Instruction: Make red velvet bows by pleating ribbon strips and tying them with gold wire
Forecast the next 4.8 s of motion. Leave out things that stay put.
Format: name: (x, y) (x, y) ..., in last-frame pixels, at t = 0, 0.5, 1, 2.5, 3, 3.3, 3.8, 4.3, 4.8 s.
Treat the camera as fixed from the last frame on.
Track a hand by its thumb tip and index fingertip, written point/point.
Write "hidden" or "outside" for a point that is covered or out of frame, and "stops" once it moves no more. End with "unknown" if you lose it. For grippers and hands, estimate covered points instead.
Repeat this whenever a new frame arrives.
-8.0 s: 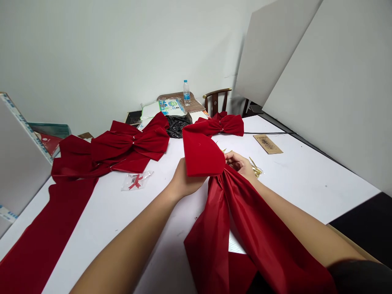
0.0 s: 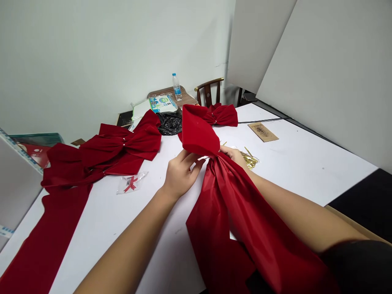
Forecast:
red velvet bow with long tails: (217, 160) (214, 163) (214, 164) (215, 167) (214, 174) (214, 169) (207, 144) (199, 150) (199, 154)
left hand: (202, 159)/(204, 156) (203, 164)/(204, 161) (208, 160)/(206, 151) (200, 157)/(200, 159) (207, 180)/(201, 173) (203, 170)/(200, 164) (202, 148)/(212, 154) (195, 150)/(203, 154) (189, 155)/(197, 162)
right hand: (212, 163)/(210, 158) (209, 169)/(206, 164) (210, 162)/(210, 160) (207, 167)/(208, 162) (203, 177)/(204, 174) (206, 174)/(204, 169) (214, 141)/(206, 136) (208, 152)/(194, 150) (211, 158)/(191, 156)

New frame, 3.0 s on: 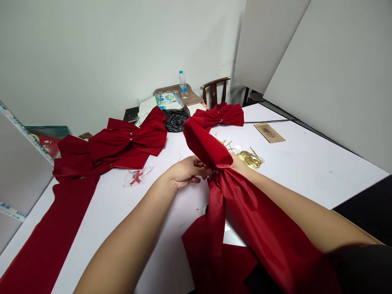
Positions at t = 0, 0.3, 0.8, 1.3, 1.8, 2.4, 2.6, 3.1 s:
red velvet bow with long tails: (219, 171) (220, 166) (216, 140) (210, 145) (211, 148) (208, 148) (207, 149) (195, 143)
left hand: (213, 177)/(207, 170) (208, 167)/(205, 161) (212, 143)/(220, 150) (208, 144)/(212, 150) (203, 149)/(207, 156) (201, 151)/(203, 144) (194, 151)/(200, 154) (182, 148)/(197, 154)
right hand: (208, 174)/(209, 171) (212, 170)/(210, 166) (223, 138)/(215, 132) (220, 147)/(205, 145) (224, 152)/(203, 150) (233, 140)/(202, 147) (228, 141)/(198, 150) (210, 131)/(203, 127)

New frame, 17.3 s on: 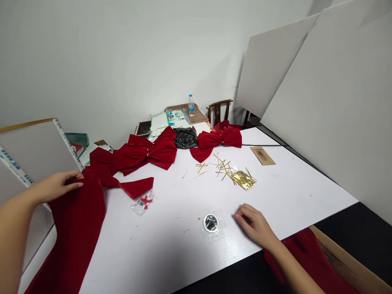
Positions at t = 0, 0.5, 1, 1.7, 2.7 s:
red velvet ribbon strip: (75, 229) hidden hidden (177, 173) (179, 189)
right hand: (235, 214)/(240, 222) (235, 215)/(239, 223) (220, 198)/(234, 161) (240, 180)/(248, 166) (228, 170)/(231, 171)

